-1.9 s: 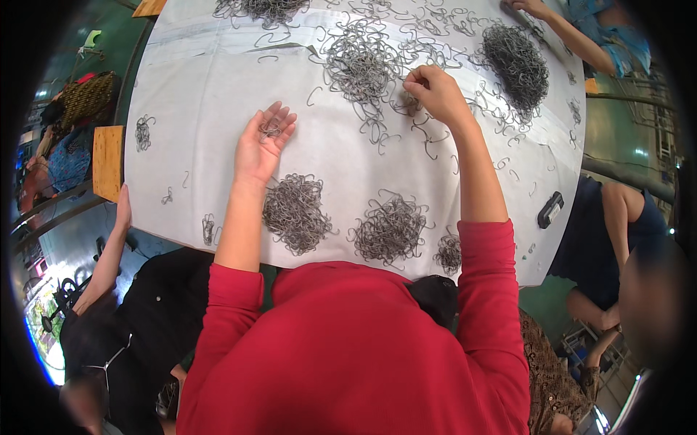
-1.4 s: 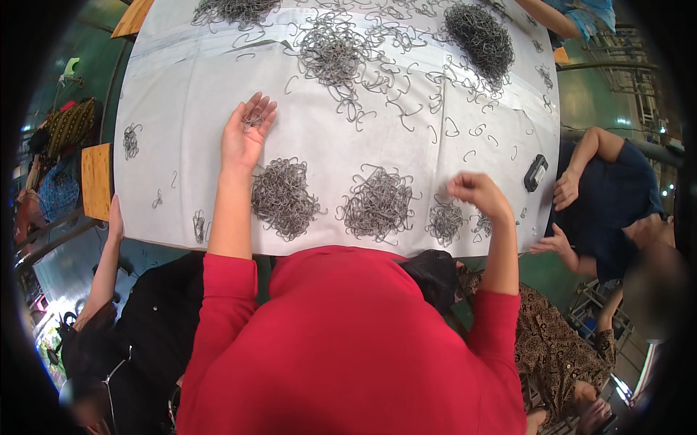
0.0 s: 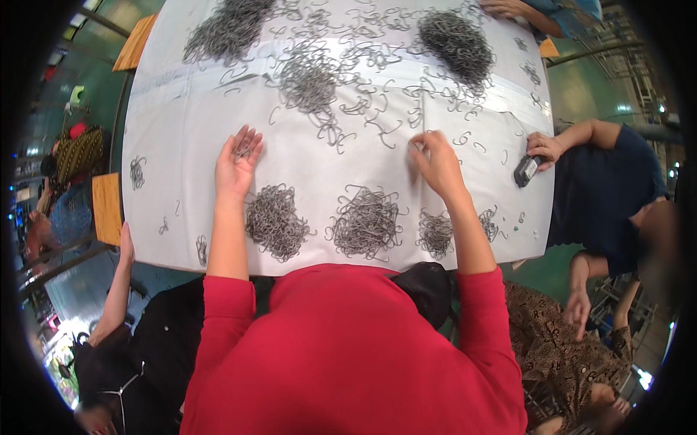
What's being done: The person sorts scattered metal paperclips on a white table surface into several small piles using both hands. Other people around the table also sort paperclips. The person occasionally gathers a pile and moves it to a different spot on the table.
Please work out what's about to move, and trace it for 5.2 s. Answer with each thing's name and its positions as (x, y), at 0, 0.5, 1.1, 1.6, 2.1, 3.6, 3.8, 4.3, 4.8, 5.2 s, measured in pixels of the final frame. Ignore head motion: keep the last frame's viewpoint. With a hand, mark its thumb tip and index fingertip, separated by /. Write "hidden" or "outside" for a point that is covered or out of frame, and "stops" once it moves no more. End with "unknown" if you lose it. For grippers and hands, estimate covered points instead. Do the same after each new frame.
right hand: (415, 151)/(417, 142) (418, 104)/(442, 87) (417, 120)/(418, 115) (434, 105)/(424, 105) (441, 92)/(430, 85) (424, 91)/(420, 83) (406, 87)/(409, 83) (510, 201)/(509, 205) (495, 202)/(499, 197) (441, 155)/(441, 151)

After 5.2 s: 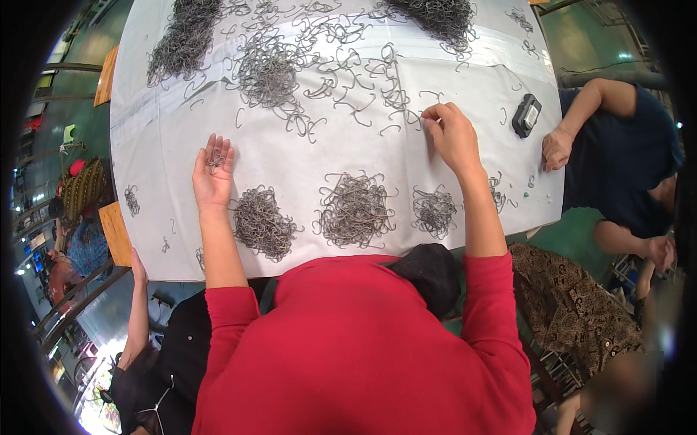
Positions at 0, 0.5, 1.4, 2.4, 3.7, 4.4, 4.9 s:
small handful of metal clips: (215, 160) (215, 161) (217, 162) (324, 154) (267, 164) (243, 161) (283, 153)
left hand: (201, 150)/(213, 137) (202, 151)/(213, 139) (202, 153)/(216, 140) (309, 132)/(336, 130) (252, 147)/(270, 140) (226, 149)/(239, 145) (268, 136)/(289, 131)
right hand: (427, 122)/(427, 118) (420, 109)/(407, 103) (387, 96)/(407, 69) (358, 130)/(362, 110) (342, 74)/(343, 70) (367, 110)/(372, 85) (345, 99)/(347, 97)

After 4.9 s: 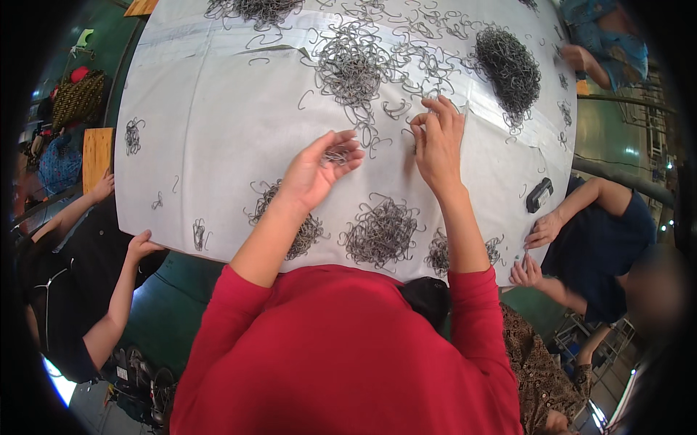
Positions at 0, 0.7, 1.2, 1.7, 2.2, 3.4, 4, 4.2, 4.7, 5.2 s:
small handful of metal clips: (337, 156) (343, 156) (227, 138) (244, 141) (247, 130) (233, 133) (236, 130) (235, 132) (235, 129) (237, 151)
loose pile of grey metal clips: (350, 71) (350, 71) (344, 68) (349, 74) (347, 3) (353, 4) stops
dense tangled clump of dark metal clips: (509, 70) (509, 70) (509, 70) (509, 70) (509, 70) (494, 65) (488, 58) (512, 64) (525, 90) (517, 94)
left hand: (330, 133)/(350, 136) (333, 130)/(356, 133) (213, 125)/(227, 118) (229, 130)/(241, 124) (233, 121)/(249, 113) (219, 121)/(234, 113) (222, 118)/(236, 109) (220, 119)/(235, 110) (220, 116)/(235, 108) (226, 137)/(242, 134)
right hand: (411, 128)/(415, 127) (404, 143)/(422, 116) (343, 29)/(362, 9) (345, 144)/(370, 94) (342, 51)/(354, 11) (502, 81)/(515, 52) (510, 59)/(527, 34) (531, 67)/(550, 46) (538, 96)/(556, 76) (533, 96)/(550, 79)

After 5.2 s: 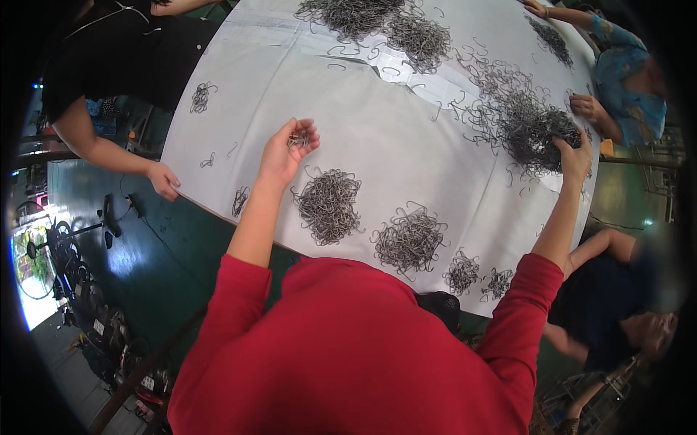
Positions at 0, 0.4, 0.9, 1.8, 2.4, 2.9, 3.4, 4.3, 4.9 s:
loose pile of grey metal clips: (419, 39) (419, 39) (419, 39) (419, 39) (419, 39) (412, 21) (398, 25) stops
left hand: (292, 123)/(306, 125) (333, 186)/(339, 181) (373, 152)/(394, 134) (371, 133)/(383, 131) (404, 99)/(415, 88) (401, 44)/(407, 29) (381, 83)/(383, 64) stops
right hand: (557, 139)/(572, 125) (564, 131)/(580, 124) (482, 127)/(491, 113) (484, 269)/(484, 272) (471, 128)/(491, 115) (438, 98)/(448, 78) (466, 124)/(476, 113) (472, 85)/(470, 88) (438, 80)/(441, 78)

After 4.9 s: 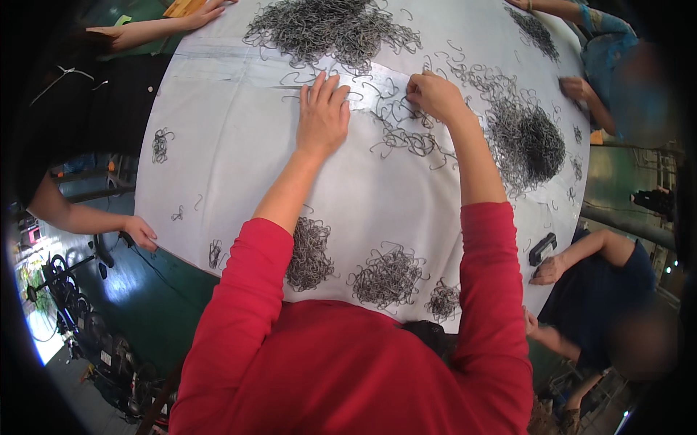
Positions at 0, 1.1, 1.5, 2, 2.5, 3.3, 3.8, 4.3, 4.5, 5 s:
right hand: (411, 95)/(415, 92) (488, 179)/(478, 177) (429, 125)/(435, 125) (416, 262)/(418, 258) (413, 107)/(417, 108) (477, 149)/(475, 150) (424, 137)/(427, 137) (443, 145)/(444, 147) (373, 202)/(374, 198) (354, 180)/(366, 151)

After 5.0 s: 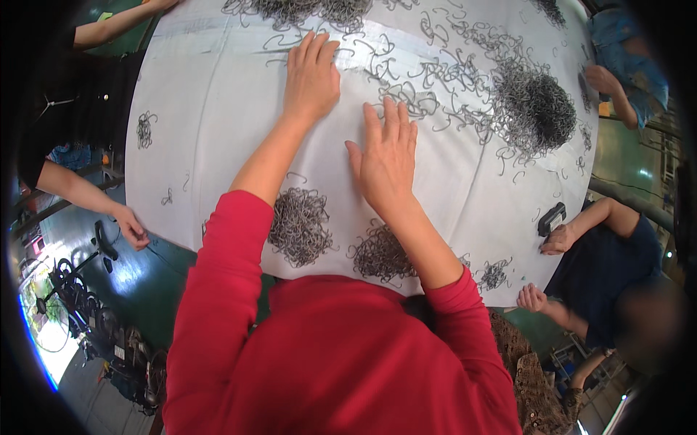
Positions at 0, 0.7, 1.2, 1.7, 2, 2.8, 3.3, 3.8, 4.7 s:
right hand: (348, 145)/(360, 113) (371, 87)/(398, 57) (390, 58)/(418, 34) (397, 59)/(426, 37) (413, 29)/(445, 20) (436, 44)/(449, 33) (448, 45)/(453, 42) (482, 54)/(484, 45) (483, 47)/(472, 36)

